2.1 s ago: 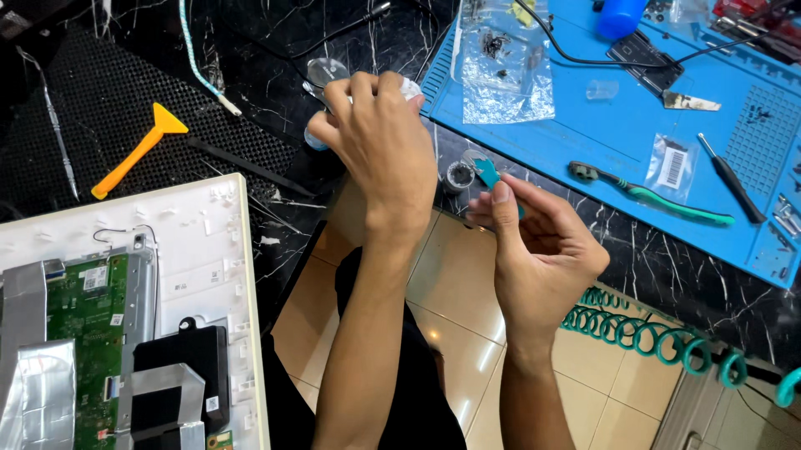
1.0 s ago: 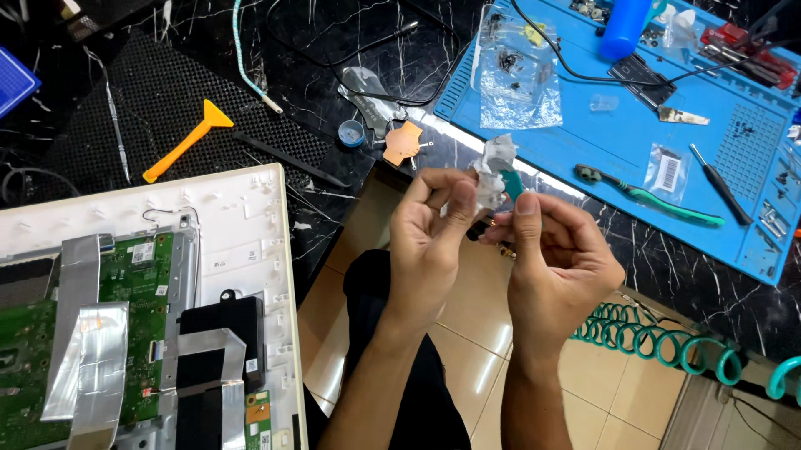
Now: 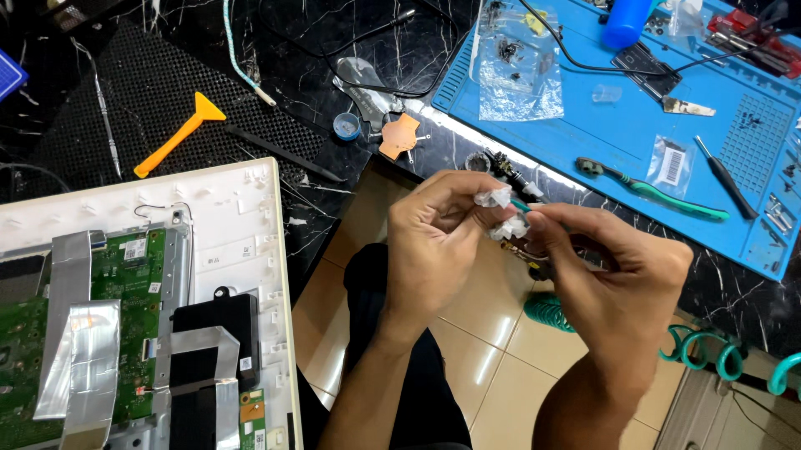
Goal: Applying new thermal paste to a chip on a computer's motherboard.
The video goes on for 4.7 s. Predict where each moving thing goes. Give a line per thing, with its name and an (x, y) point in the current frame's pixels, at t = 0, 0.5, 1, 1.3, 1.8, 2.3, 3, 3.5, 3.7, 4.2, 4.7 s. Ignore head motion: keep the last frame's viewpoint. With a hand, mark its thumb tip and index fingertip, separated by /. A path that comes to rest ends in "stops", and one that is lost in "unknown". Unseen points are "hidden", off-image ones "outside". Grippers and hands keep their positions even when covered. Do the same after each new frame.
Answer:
teal plastic spatula: (522, 206) (533, 235) (541, 209) (569, 176) (517, 131) (505, 133) stops
crumpled white tissue: (501, 210) (506, 241) (511, 211) (463, 120) (462, 112) (454, 110) (443, 109) stops
blue jar cap: (347, 125) (347, 125) (347, 125) (347, 125) (347, 125) (347, 125) (352, 105) (523, 163) (515, 168) (491, 161) (475, 161)
left hand: (500, 204)/(500, 191) (511, 230)/(511, 226) (487, 193)/(504, 184) (460, 112)/(462, 97) (451, 99)/(459, 73) (359, 203)/(327, 160) (344, 203)/(312, 161) (489, 203)/(459, 153) (480, 194)/(453, 147) (480, 189)/(446, 136) (480, 186)/(445, 135)
right hand: (539, 214)/(542, 212) (552, 239)/(551, 236) (572, 216)/(574, 212) (590, 180)/(594, 179) (525, 127)/(531, 129) (400, 140)/(408, 103) (342, 120)/(351, 105) (509, 164)/(508, 145) (500, 175)/(518, 136) (484, 164)/(497, 141) (473, 149)/(471, 145)

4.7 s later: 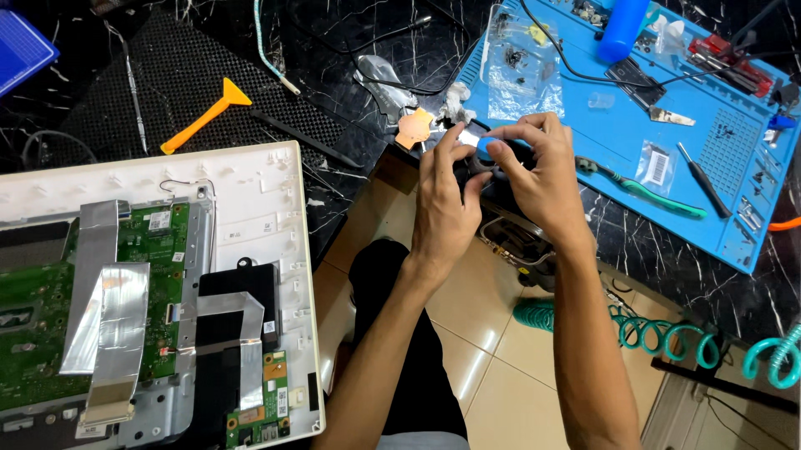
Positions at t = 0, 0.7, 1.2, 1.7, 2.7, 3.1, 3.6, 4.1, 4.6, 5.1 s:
blue jar cap: (488, 149) (489, 153) (488, 160) (488, 156) (510, 153) (511, 153) (506, 156) stops
left hand: (489, 175)/(461, 125) (482, 175)/(462, 123) (484, 174)/(463, 121) (479, 177)/(464, 122) (491, 161)/(482, 136) (489, 162)/(491, 138) (488, 157)/(486, 132) (488, 159)/(489, 140) (495, 174)/(499, 151) (494, 173)/(496, 150)
right hand: (487, 138)/(484, 136) (477, 167)/(483, 141) (485, 171)/(477, 156) (487, 180)/(492, 144) (506, 161)/(508, 133) (504, 170)/(513, 137) (502, 163)/(509, 154) (507, 161)/(514, 166) (520, 143)/(509, 168) (506, 176)/(508, 152)

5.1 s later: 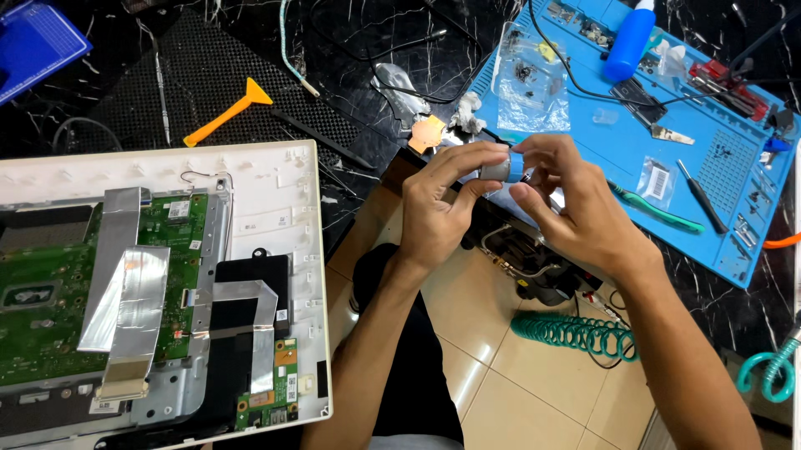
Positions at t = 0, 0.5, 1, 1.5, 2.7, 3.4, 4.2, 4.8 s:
crumpled white tissue: (468, 112) (468, 112) (468, 112) (468, 112) (459, 118) (452, 119) (420, 138) (444, 137)
blue jar cap: (516, 166) (514, 168) (509, 163) (503, 169) (482, 161) stops
small gray thermal paste jar: (496, 169) (494, 169) (489, 168) (485, 173) (475, 170) stops
left hand: (504, 176)/(507, 153) (501, 173)/(506, 155) (496, 172)/(502, 154) (492, 176)/(495, 158) (485, 177)/(476, 145) (463, 178)/(430, 152) (425, 150)/(414, 138) (436, 150)/(425, 136)
right hand: (514, 180)/(517, 157) (513, 169)/(515, 183) (507, 166)/(512, 189) (511, 139)/(512, 208) (457, 92)/(462, 88) (443, 101)/(451, 107) (477, 160)/(426, 95) (567, 151)/(438, 132)

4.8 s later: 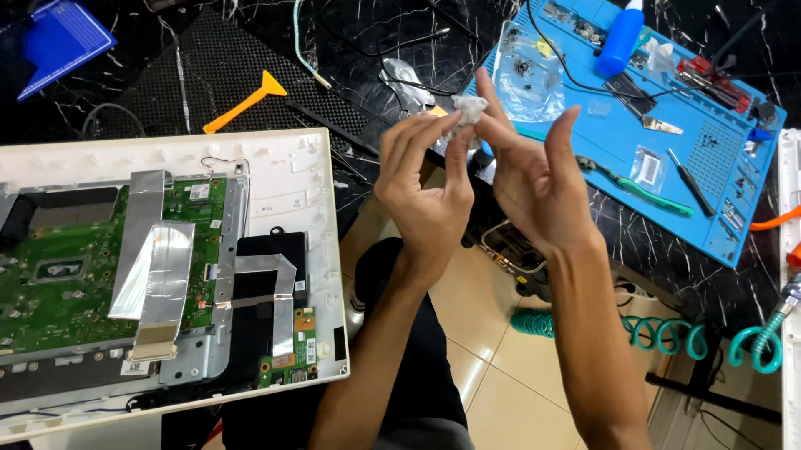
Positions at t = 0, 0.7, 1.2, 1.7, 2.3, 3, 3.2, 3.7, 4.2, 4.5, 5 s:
crumpled white tissue: (468, 110) (483, 113) hidden hidden hidden (485, 138) stops
copper heatsink plate: (437, 112) (424, 121) (417, 127) (403, 130) (408, 279) (568, 346) (587, 305) (537, 245) (541, 253) (526, 253) (551, 338)
black rod-shaped heat pipe: (533, 175) (533, 175) (533, 175) (533, 175) (533, 175) (533, 175) (533, 175) (533, 175) (533, 175) (533, 175) (574, 219)
left hand: (459, 124)/(449, 112) (489, 118)/(473, 89) (444, 260)/(448, 188) (428, 264)/(397, 190) (397, 266)/(354, 194) (527, 312)/(525, 238) (560, 280)/(550, 224) (521, 252)/(505, 213) (547, 255)/(510, 210) (532, 265)/(486, 214) (534, 339)/(508, 271)
right hand: (581, 114)/(463, 106) (544, 121)/(527, 99) (406, 146)/(418, 99) (391, 147)/(403, 94) (398, 268)/(433, 192) (542, 394)/(625, 331) (567, 348)/(643, 266) (551, 246)/(573, 220) (564, 261)/(569, 255) (541, 218)/(567, 196) (590, 261)/(597, 252)

